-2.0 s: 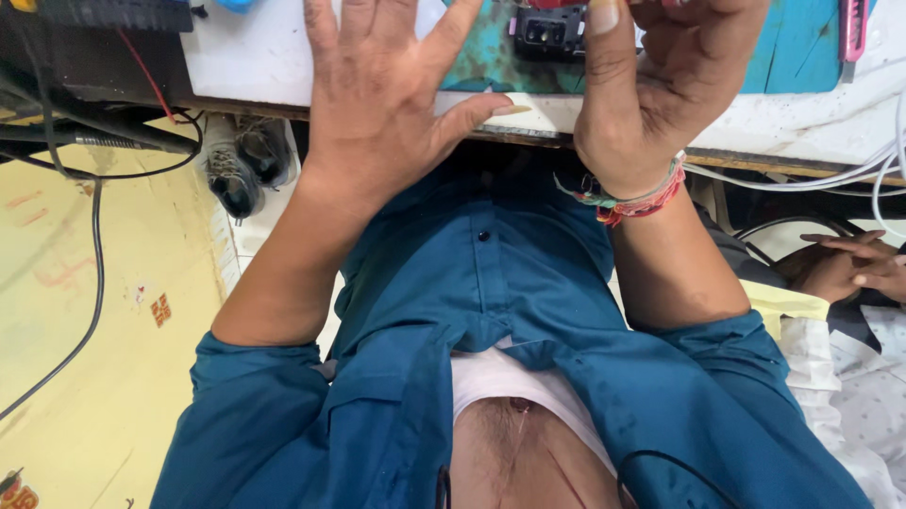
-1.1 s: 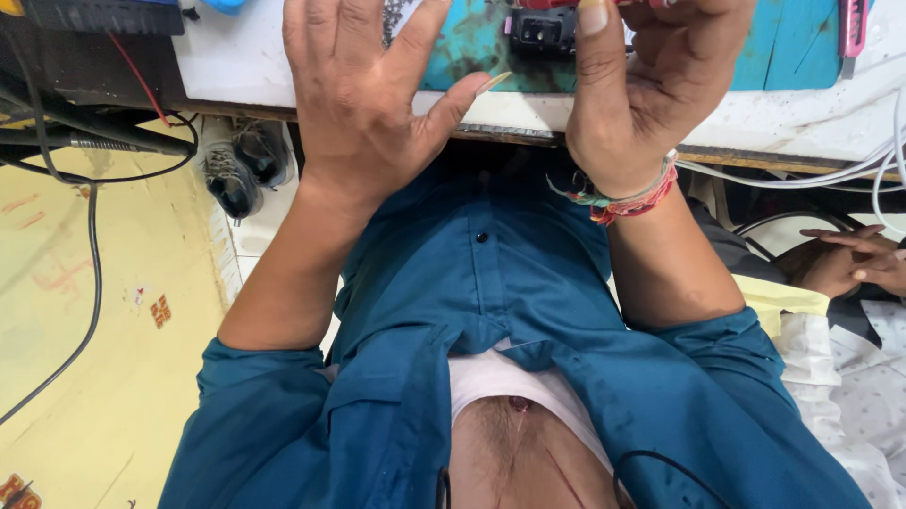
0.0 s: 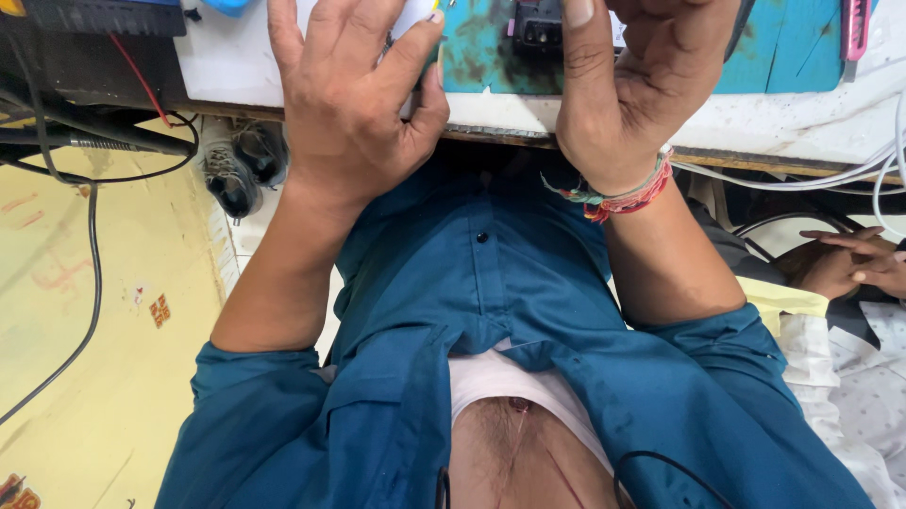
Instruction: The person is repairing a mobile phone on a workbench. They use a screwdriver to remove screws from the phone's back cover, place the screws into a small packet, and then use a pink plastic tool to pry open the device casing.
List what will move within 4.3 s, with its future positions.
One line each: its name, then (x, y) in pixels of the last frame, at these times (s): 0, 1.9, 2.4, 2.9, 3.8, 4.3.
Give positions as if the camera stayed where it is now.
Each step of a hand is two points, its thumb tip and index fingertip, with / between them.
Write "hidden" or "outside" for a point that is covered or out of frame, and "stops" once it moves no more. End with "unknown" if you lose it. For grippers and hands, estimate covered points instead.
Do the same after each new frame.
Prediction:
left hand: (418, 78)/(431, 24) (453, 52)/outside unknown
right hand: outside outside (594, 13)/outside (596, 23)/outside (634, 28)/outside (563, 51)/(556, 29)

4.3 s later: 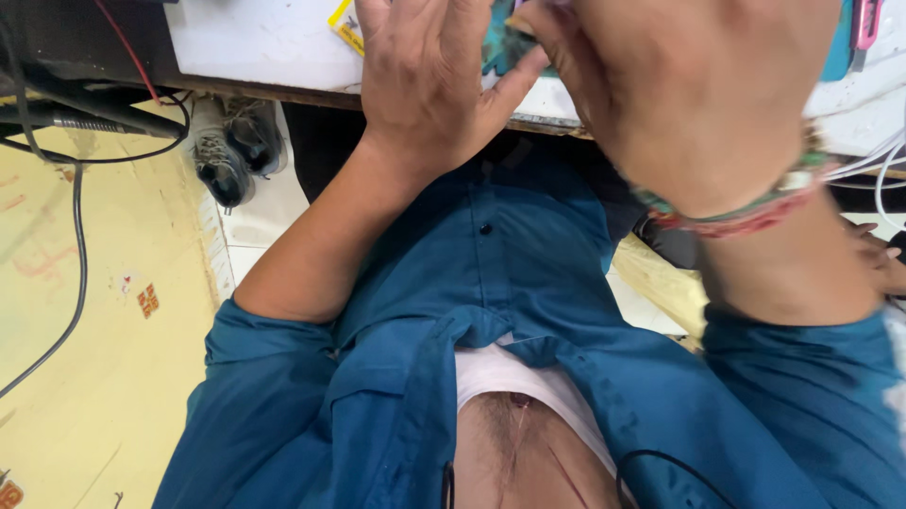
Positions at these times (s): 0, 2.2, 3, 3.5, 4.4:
red precision screwdriver: hidden hidden (896, 25) (747, 115) (748, 134)
thin silver metal shield plate: hidden hidden (729, 38) (658, 101) (652, 91)
left hand: (522, 60)/outside (462, 72)/(429, 3) (645, 18)/outside (585, 56)/(600, 72) (603, 166)/(601, 173)
right hand: (578, 32)/(572, 8) (655, 15)/(668, 23) (784, 15)/(788, 37) (717, 138)/(704, 141) (701, 103)/(686, 121)

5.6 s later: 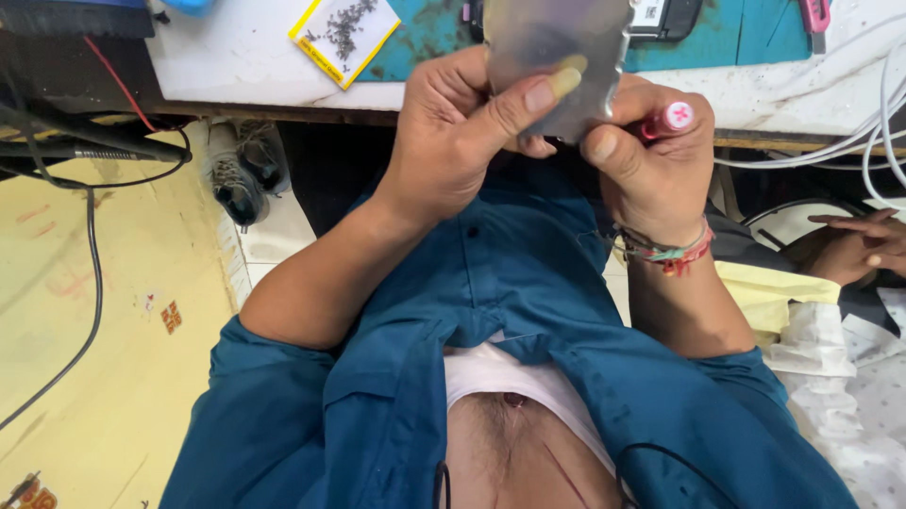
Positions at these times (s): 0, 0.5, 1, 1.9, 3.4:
red precision screwdriver: (657, 124) (678, 102) (684, 149) (659, 154) (658, 22)
thin silver metal shield plate: (555, 59) (595, 73) (636, 67) (616, 93) (572, 1)
left hand: (535, 95)/(555, 81) (555, 131)/(556, 134) (567, 136)/(536, 161) (526, 105)/(520, 105) (509, 77)/(518, 16)
right hand: (602, 147)/(600, 122) (621, 108)/(634, 82) (626, 116)/(652, 95) (611, 133)/(612, 117) (610, 53)/outside

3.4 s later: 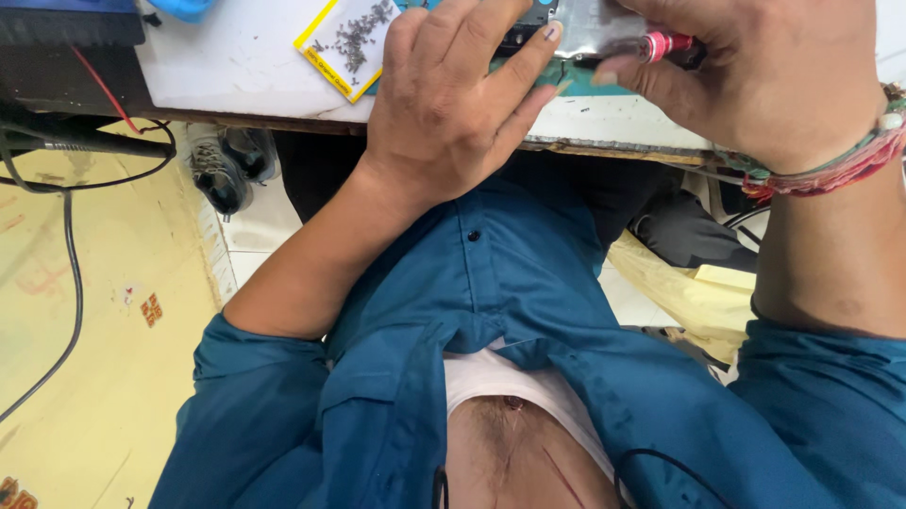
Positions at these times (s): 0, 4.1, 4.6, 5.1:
red precision screwdriver: (679, 47) hidden outside hidden
thin silver metal shield plate: (595, 23) hidden outside outside
left hand: (527, 95)/(540, 37) (562, 122)/(548, 106) (555, 123)/(555, 123) (557, 95)/(573, 26)
right hand: (629, 74)/(644, 23) outside outside outside

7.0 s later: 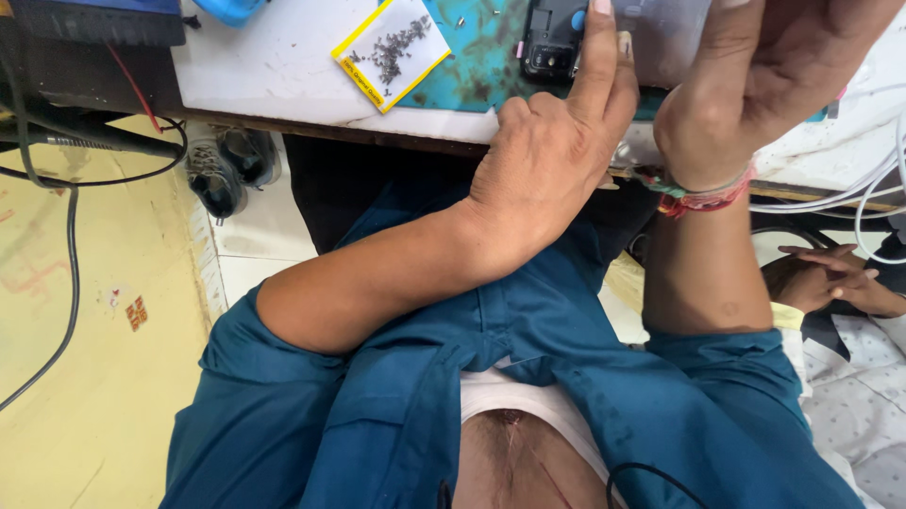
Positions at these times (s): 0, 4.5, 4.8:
left hand: (576, 110)/(609, 35) (550, 170)/(532, 116) (472, 82)/(456, 29)

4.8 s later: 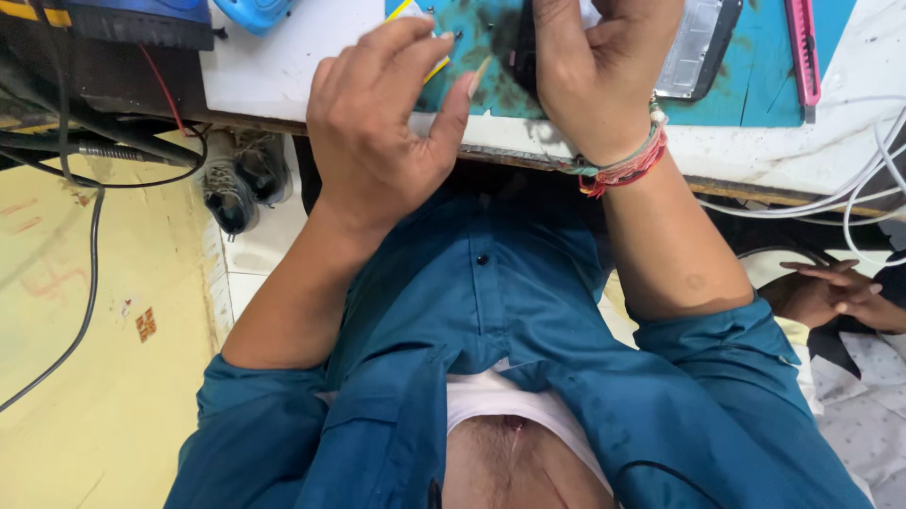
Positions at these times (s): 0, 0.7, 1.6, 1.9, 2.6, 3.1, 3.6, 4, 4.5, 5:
red precision screwdriver: hidden (675, 24) (708, 43) (710, 48) (798, 67) (780, 91) (778, 87) (737, 84) (731, 94) (740, 90)
left hand: (464, 85)/(448, 35) (532, 48)/(533, 28) (554, 65)/(563, 28) (557, 67)/(570, 31) (608, 106)/(625, 28) (615, 138)/(643, 64) (619, 123)/(646, 58) (633, 131)/(646, 65) (620, 120)/(643, 66) (620, 123)/(645, 65)
right hand: outside (658, 46)/outside (691, 50)/outside (690, 59)/(816, 6) (746, 86)/(842, 48) (772, 93)/(832, 87) (759, 104)/(779, 88) (750, 80)/(756, 79) (717, 97)/(741, 87) (738, 96)/(759, 83)

